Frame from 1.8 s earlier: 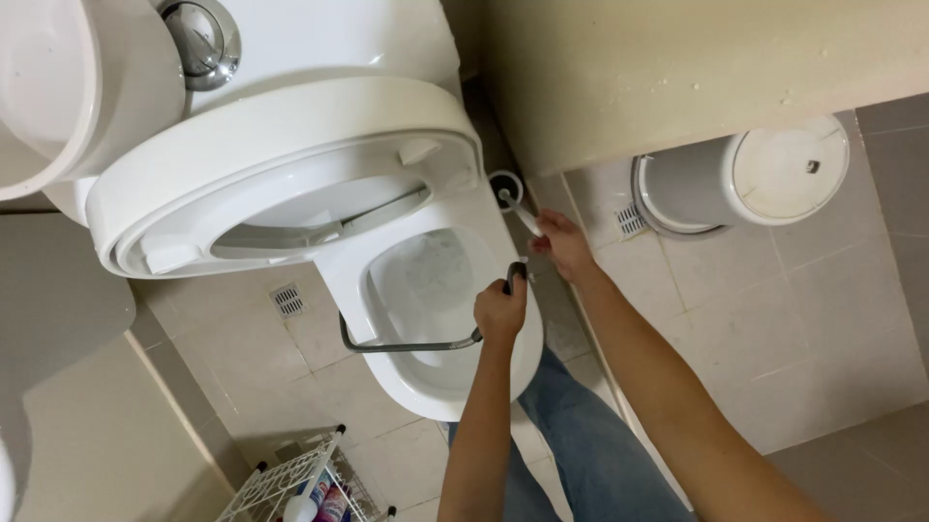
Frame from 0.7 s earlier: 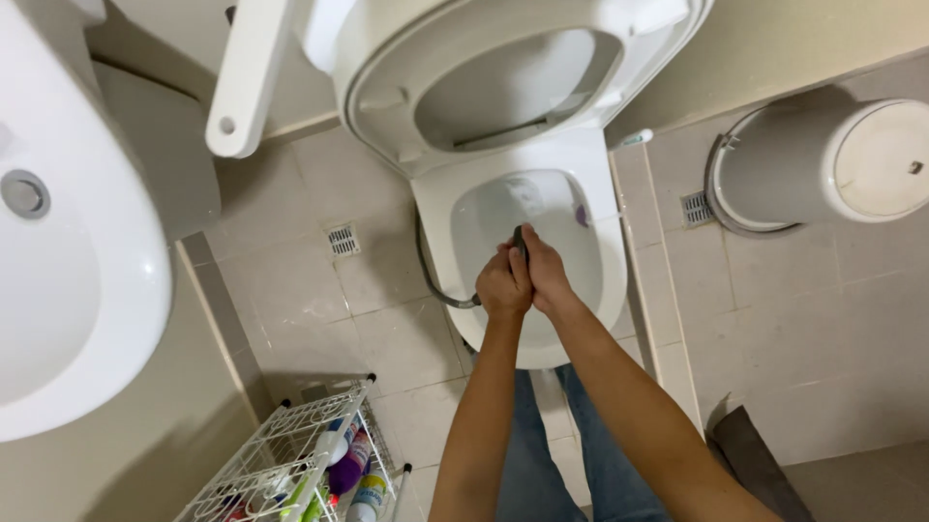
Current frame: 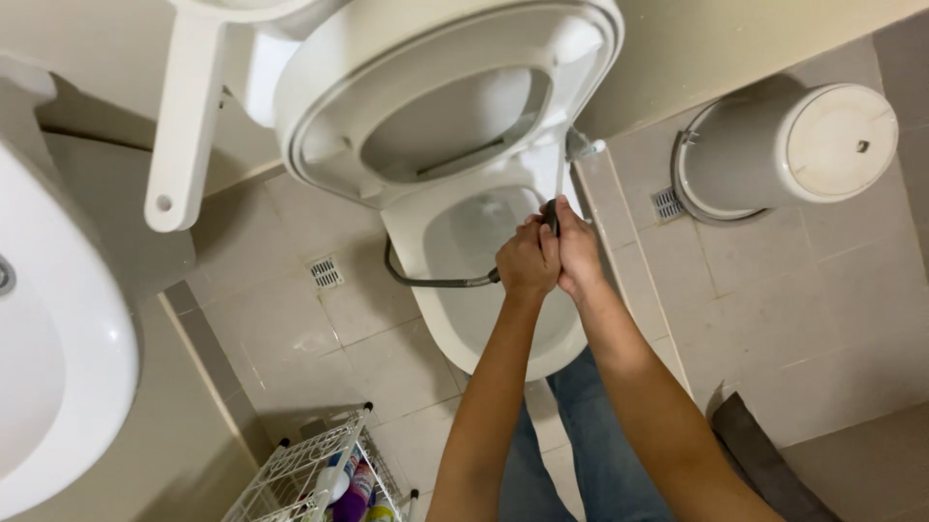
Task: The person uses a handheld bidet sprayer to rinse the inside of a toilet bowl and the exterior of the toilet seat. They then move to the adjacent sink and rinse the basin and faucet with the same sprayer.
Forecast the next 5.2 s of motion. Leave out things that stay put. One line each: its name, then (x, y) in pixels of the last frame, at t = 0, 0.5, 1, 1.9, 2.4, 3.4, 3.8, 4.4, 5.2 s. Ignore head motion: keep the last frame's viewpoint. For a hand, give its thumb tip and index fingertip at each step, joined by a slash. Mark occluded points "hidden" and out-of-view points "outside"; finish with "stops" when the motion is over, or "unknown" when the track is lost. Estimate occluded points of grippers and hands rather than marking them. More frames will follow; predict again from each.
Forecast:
dark gray bidet sprayer: (550, 216) (555, 194) (460, 164) (367, 219) (365, 191) (472, 125) (522, 124) (530, 125) (453, 124)
left hand: (548, 227)/(543, 239) (556, 210)/(558, 209) (456, 194)/(460, 159) (362, 252)/(370, 217) (356, 231)/(367, 188) (462, 161)/(482, 141) (513, 150)/(528, 143) (522, 148)/(535, 160) (427, 137)/(462, 169)
right hand: (559, 193)/(538, 208) (564, 167)/(539, 172) (456, 142)/(440, 137) (348, 214)/(342, 212) (331, 179)/(319, 169) (470, 88)/(458, 84) (532, 81)/(505, 76) (552, 89)/(528, 80) (506, 137)/(473, 119)

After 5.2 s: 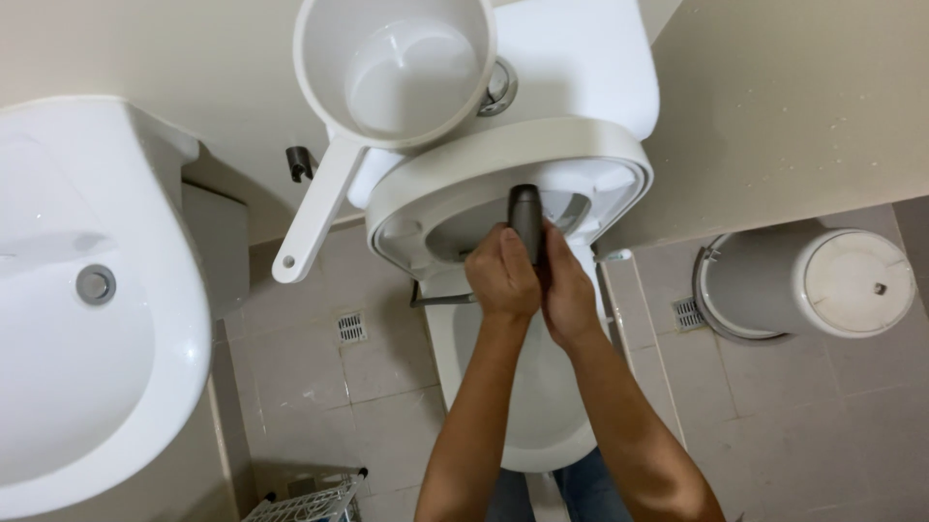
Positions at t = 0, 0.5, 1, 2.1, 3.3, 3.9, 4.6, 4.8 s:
dark gray bidet sprayer: (525, 220) (417, 293) (407, 331) (448, 417) (581, 487) (604, 454) (628, 403) (610, 356)
left hand: (504, 228)/(526, 256) (394, 303)/(434, 322) (389, 330)/(415, 349) (433, 413)/(450, 434) (576, 491)/(562, 502) (603, 461)/(586, 469) (627, 407)/(610, 422) (607, 359)/(596, 375)
right hand: (563, 234)/(535, 215) (484, 295)/(460, 281) (489, 352)/(471, 341) (508, 413)/(495, 400) (628, 486)/(610, 471) (627, 473)/(607, 458) (617, 451)/(599, 432) (611, 433)/(593, 416)

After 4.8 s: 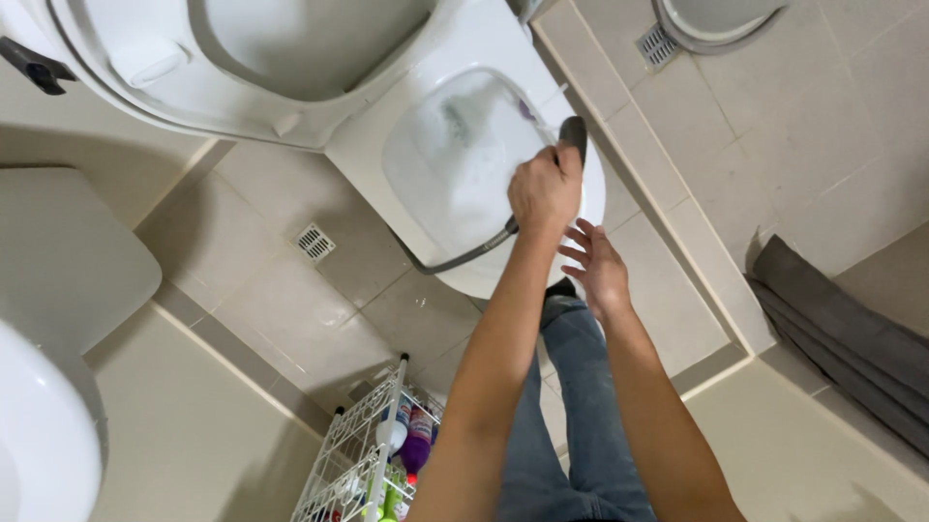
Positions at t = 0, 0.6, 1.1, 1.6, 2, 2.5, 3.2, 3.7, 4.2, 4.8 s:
dark gray bidet sprayer: (572, 141) (534, 147) (574, 93) (576, 84) (578, 90) (463, 98) (446, 273) (477, 290) (552, 292) (586, 270)
left hand: (568, 145)/(565, 172) (524, 144)/(534, 169) (562, 94)/(581, 129) (561, 83)/(580, 123) (566, 88)/(576, 129) (448, 106)/(478, 141) (432, 277)/(449, 295) (466, 294)/(472, 315) (545, 303)/(539, 319) (581, 278)/(576, 293)
right hand: (603, 229)/(582, 222) (568, 176)/(548, 169) (618, 171)/(591, 168) (646, 132)/(612, 134) (635, 132)/(603, 137) (573, 147)/(547, 150) (529, 222)/(514, 224) (537, 260)/(523, 260) (581, 259)/(566, 259) (614, 253)/(596, 253)

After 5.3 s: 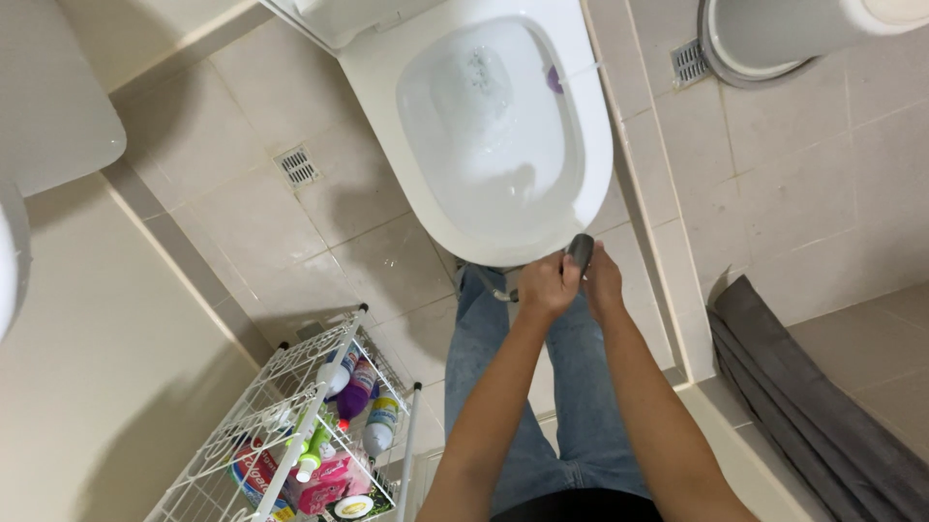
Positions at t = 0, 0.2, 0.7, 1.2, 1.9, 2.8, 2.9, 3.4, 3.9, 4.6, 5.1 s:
dark gray bidet sprayer: (579, 254) (577, 253) (488, 258) (398, 193) (351, 114) (325, 90) (329, 93) (335, 93) (366, 73) outside outside
left hand: (572, 260)/(564, 275) (568, 259)/(563, 274) (479, 262)/(478, 280) (384, 201)/(404, 216) (321, 133)/(380, 152) (301, 110)/(354, 138) (304, 112)/(357, 141) (312, 107)/(361, 137) (342, 89)/(387, 119) outside/(576, 31) outside
right hand: (602, 242)/(588, 245) (601, 242)/(585, 244) (539, 223)/(524, 224) (408, 164)/(400, 159) outside (334, 30)/(316, 28) (340, 37)/(323, 35) (341, 45)/(325, 37) (371, 23)/(351, 21) outside outside

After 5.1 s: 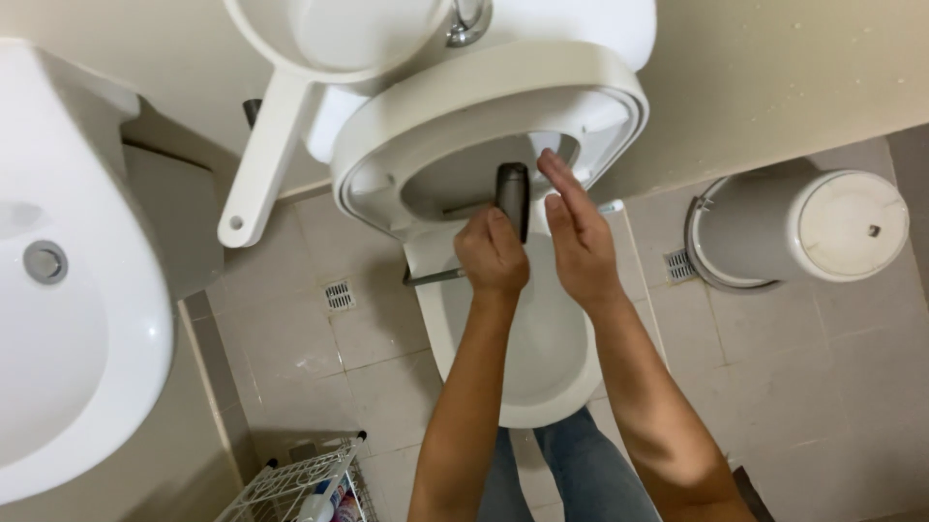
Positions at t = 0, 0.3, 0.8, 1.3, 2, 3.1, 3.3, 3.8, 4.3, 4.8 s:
dark gray bidet sprayer: (512, 199) (437, 222) (420, 350) (415, 431) (442, 451) (476, 420) (475, 417) (460, 404) (449, 375) (448, 356)
white toilet seat: (489, 167) (488, 165) (492, 223) (473, 302) (498, 331) (506, 298) stops
left hand: (495, 210)/(508, 236) (412, 231)/(445, 264) (395, 355)/(433, 375) (392, 433)/(422, 456) (420, 452)/(449, 472) (464, 422)/(469, 445) (461, 419)/(467, 442) (447, 412)/(458, 432) (439, 383)/(452, 402) (435, 359)/(450, 379)
right hand: (551, 197)/(538, 164) (466, 204)/(465, 166) (475, 257)/(469, 212) (540, 380)/(510, 353) (535, 411)/(523, 413) (530, 395)/(539, 387) (527, 396)/(535, 390) (470, 373)/(452, 369) (460, 345)/(442, 342) (460, 321)/(444, 315)

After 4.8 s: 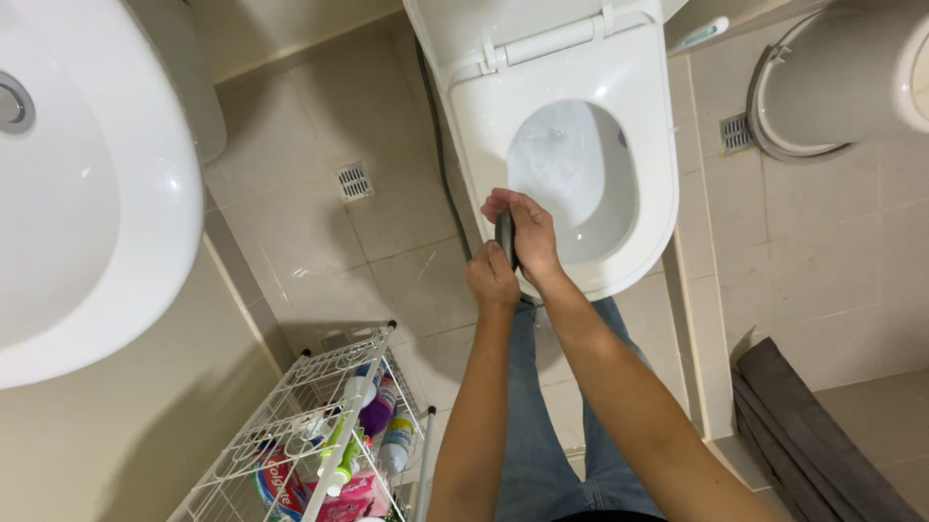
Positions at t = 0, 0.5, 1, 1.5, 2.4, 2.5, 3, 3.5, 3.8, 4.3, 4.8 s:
dark gray bidet sprayer: (505, 238) (506, 219) (507, 212) (504, 193) (548, 193) (552, 193) (553, 193) (554, 193) (556, 192) stops
left hand: (491, 241)/(507, 264) (494, 225)/(509, 248) (495, 218)/(509, 243) (490, 200)/(514, 215) (524, 186)/(530, 165) (528, 185)/(534, 167) (534, 185)/(537, 169) (534, 184)/(537, 168) (536, 182)/(538, 166) (539, 182)/(544, 166) (533, 167)/(542, 151)
right hand: (518, 198)/(498, 192) (518, 183)/(497, 179) (518, 180)/(494, 176) (534, 177)/(514, 175) (531, 192)/(539, 201) (532, 191)/(540, 202) (533, 191)/(538, 201) (535, 191)/(540, 203) (537, 190)/(542, 202) (543, 190)/(548, 204) (547, 189)/(552, 203)

